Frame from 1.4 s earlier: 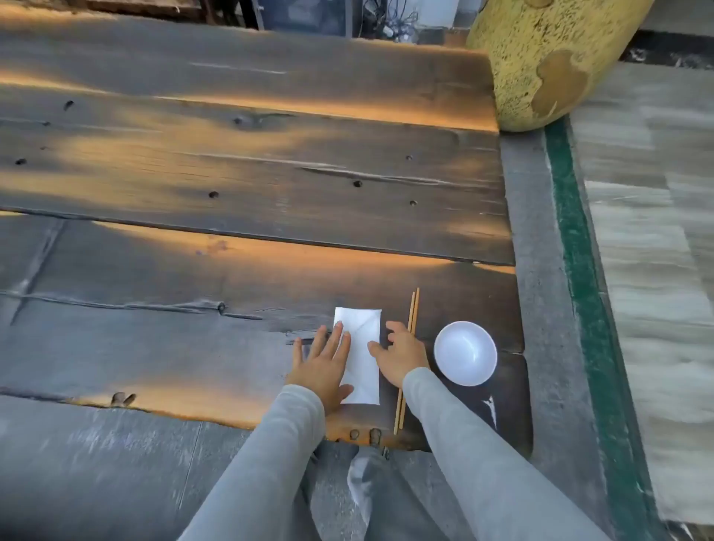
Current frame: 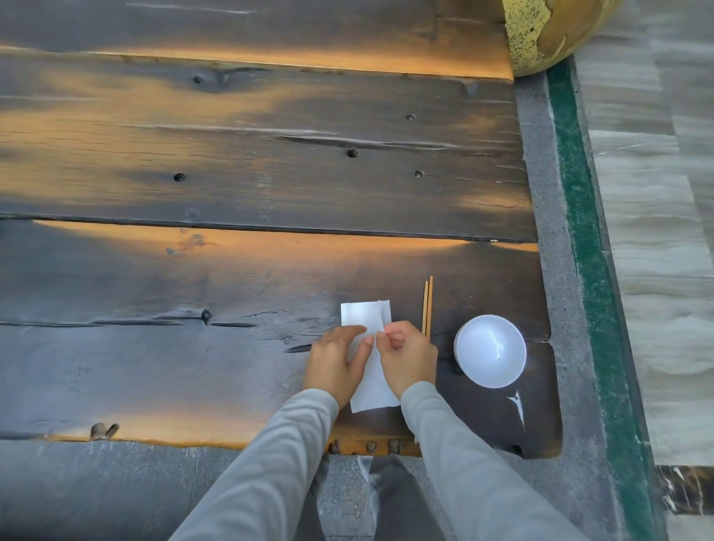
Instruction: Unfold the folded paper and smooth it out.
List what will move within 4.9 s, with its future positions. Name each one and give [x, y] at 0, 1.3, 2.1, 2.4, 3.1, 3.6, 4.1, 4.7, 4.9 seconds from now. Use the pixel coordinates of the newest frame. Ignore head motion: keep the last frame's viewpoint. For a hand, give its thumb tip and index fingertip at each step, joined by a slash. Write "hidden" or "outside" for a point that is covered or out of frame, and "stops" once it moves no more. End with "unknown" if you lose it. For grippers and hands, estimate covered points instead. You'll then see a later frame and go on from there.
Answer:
white paper napkin: [369, 355] [367, 351] [342, 353] [345, 352] [325, 329] stops
left hand: [369, 338]/[364, 332] [352, 333]/[351, 334] [284, 334]/[281, 330] [326, 350]/[322, 319] [316, 348]/[292, 316] [322, 356]/[299, 300] [334, 366]/[312, 301] [331, 383]/[311, 302] [326, 383]/[308, 307]
right hand: [381, 334]/[381, 335] [369, 346]/[374, 314] [376, 341]/[372, 323] [374, 328]/[365, 322] [351, 327]/[356, 299] [340, 350]/[364, 306] [327, 340]/[347, 299] [327, 342]/[349, 301] [331, 337]/[348, 295]

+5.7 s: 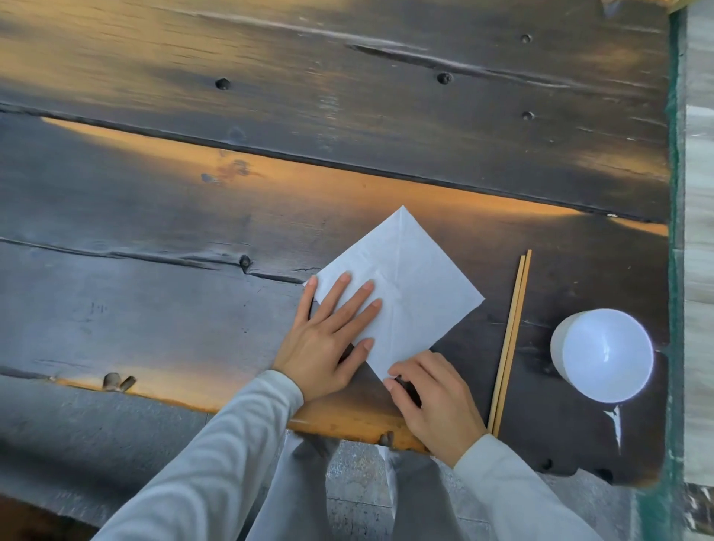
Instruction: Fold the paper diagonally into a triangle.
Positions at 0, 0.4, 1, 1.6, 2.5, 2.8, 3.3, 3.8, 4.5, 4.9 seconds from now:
white paper napkin: [395, 292] [394, 291] [398, 257] [404, 260] [399, 254] stops
left hand: [368, 336]/[375, 297] [355, 336]/[373, 313] [386, 264]/[389, 267] [386, 239]/[386, 242] [373, 234]/[370, 235] [364, 239]/[367, 238] [363, 237]/[364, 237] [360, 235]/[361, 234] [360, 234]/[362, 233] [388, 249]/[390, 217]
right hand: [394, 380]/[397, 381] [390, 375]/[393, 384] [395, 263]/[400, 254] [428, 227]/[425, 225] [434, 245]/[435, 247] [436, 241]/[436, 240] [434, 242]/[440, 233] [435, 237]/[446, 226] [436, 246]/[446, 233] [435, 245]/[446, 230]

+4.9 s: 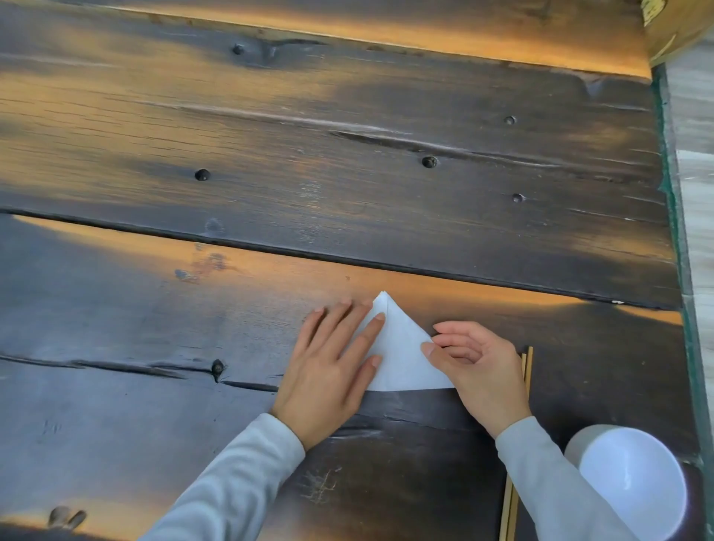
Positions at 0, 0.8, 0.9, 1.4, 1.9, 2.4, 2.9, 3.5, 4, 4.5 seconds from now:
white paper napkin: [389, 352] [390, 352] [390, 352] [387, 351] [382, 351] [383, 352] [383, 349] [383, 352] [387, 353] [409, 351]
left hand: [373, 354]/[375, 316] [383, 373]/[374, 325] [383, 372]/[374, 325] [373, 368]/[370, 325] [314, 358]/[304, 313] [355, 417]/[341, 365] [350, 418]/[341, 365] [340, 412]/[317, 361] [374, 386]/[367, 338] [398, 353]/[394, 303]
right hand: [425, 345]/[437, 328] [428, 342]/[438, 327] [443, 335]/[453, 327] [367, 403]/[410, 348] [386, 398]/[430, 346] [388, 395]/[434, 344] [338, 419]/[380, 355] [397, 410]/[441, 354] stops

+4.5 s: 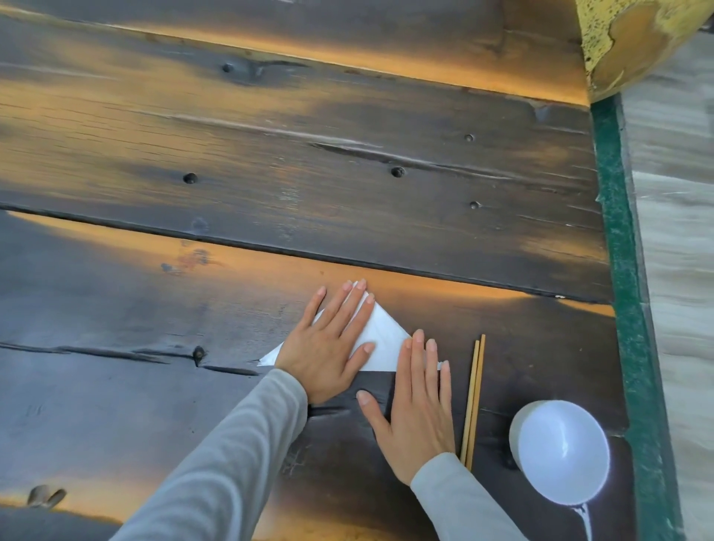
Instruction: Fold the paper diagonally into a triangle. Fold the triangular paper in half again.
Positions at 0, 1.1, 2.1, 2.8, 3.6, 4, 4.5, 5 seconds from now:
white paper napkin: [376, 338] [368, 333] [353, 338] [366, 335] [369, 351] [370, 354] [374, 351] [374, 347]
left hand: [366, 340]/[363, 296] [366, 337]/[360, 284] [353, 388]/[364, 361] [355, 372]/[358, 343] [361, 379]/[360, 375] [357, 340]/[358, 346] [359, 323]/[356, 331] [357, 309]/[354, 320]
right hand: [363, 388]/[404, 341] [359, 378]/[397, 333] [390, 350]/[420, 318] [399, 356]/[409, 344] [398, 397]/[392, 367] [396, 377]/[393, 365] [414, 380]/[410, 366] [414, 379]/[414, 362]

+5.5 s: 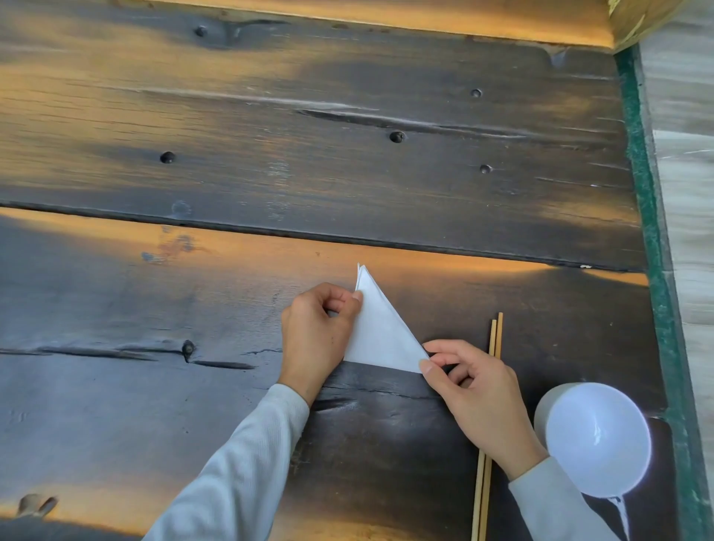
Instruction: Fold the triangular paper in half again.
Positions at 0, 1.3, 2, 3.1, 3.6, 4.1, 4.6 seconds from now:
white paper napkin: [378, 331] [384, 330] [383, 330] [373, 315] stops
left hand: [356, 291]/[352, 306] [363, 335]/[372, 285] [357, 349]/[371, 280] [349, 344]/[344, 283] [350, 348]/[344, 283] [351, 348]/[351, 275] [351, 350]/[350, 274]
right hand: [423, 364]/[427, 349] [424, 362]/[426, 350] [424, 362]/[426, 347] [319, 387]/[359, 323] [360, 379]/[410, 323] [369, 392]/[415, 339] [368, 384]/[417, 325]

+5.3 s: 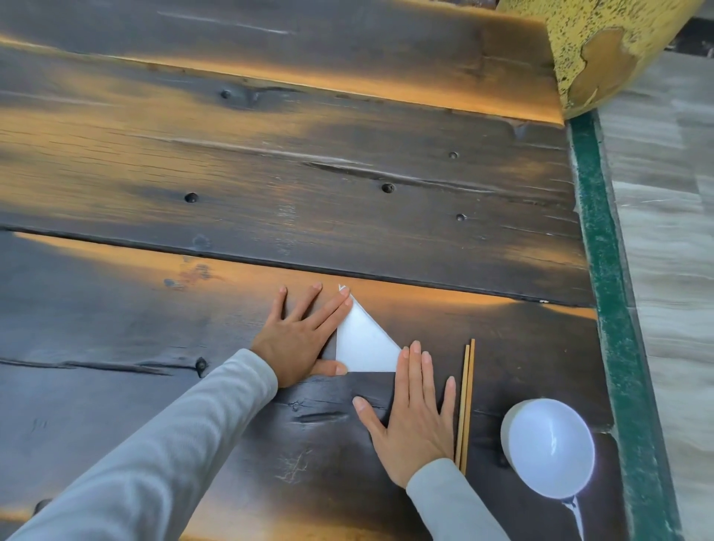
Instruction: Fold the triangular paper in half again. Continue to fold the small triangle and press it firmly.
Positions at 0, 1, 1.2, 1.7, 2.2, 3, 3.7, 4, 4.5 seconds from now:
white paper napkin: [364, 341] [365, 341] [369, 341] [375, 345] [384, 356] [384, 353] [384, 347] stops
left hand: [347, 370]/[345, 298] [339, 361]/[348, 344] [344, 388]/[363, 360] [347, 389]/[369, 359] [352, 398]/[369, 369] [355, 390]/[367, 362] [350, 368]/[354, 359] [352, 365]/[359, 354] [351, 359]/[358, 344]
right hand: [361, 398]/[407, 348] [365, 394]/[407, 348] [376, 389]/[405, 352] [386, 376]/[409, 359] [377, 393]/[395, 392] [394, 386]/[403, 373] [418, 366]/[407, 346] [387, 347]/[393, 329] [388, 327]/[384, 329]

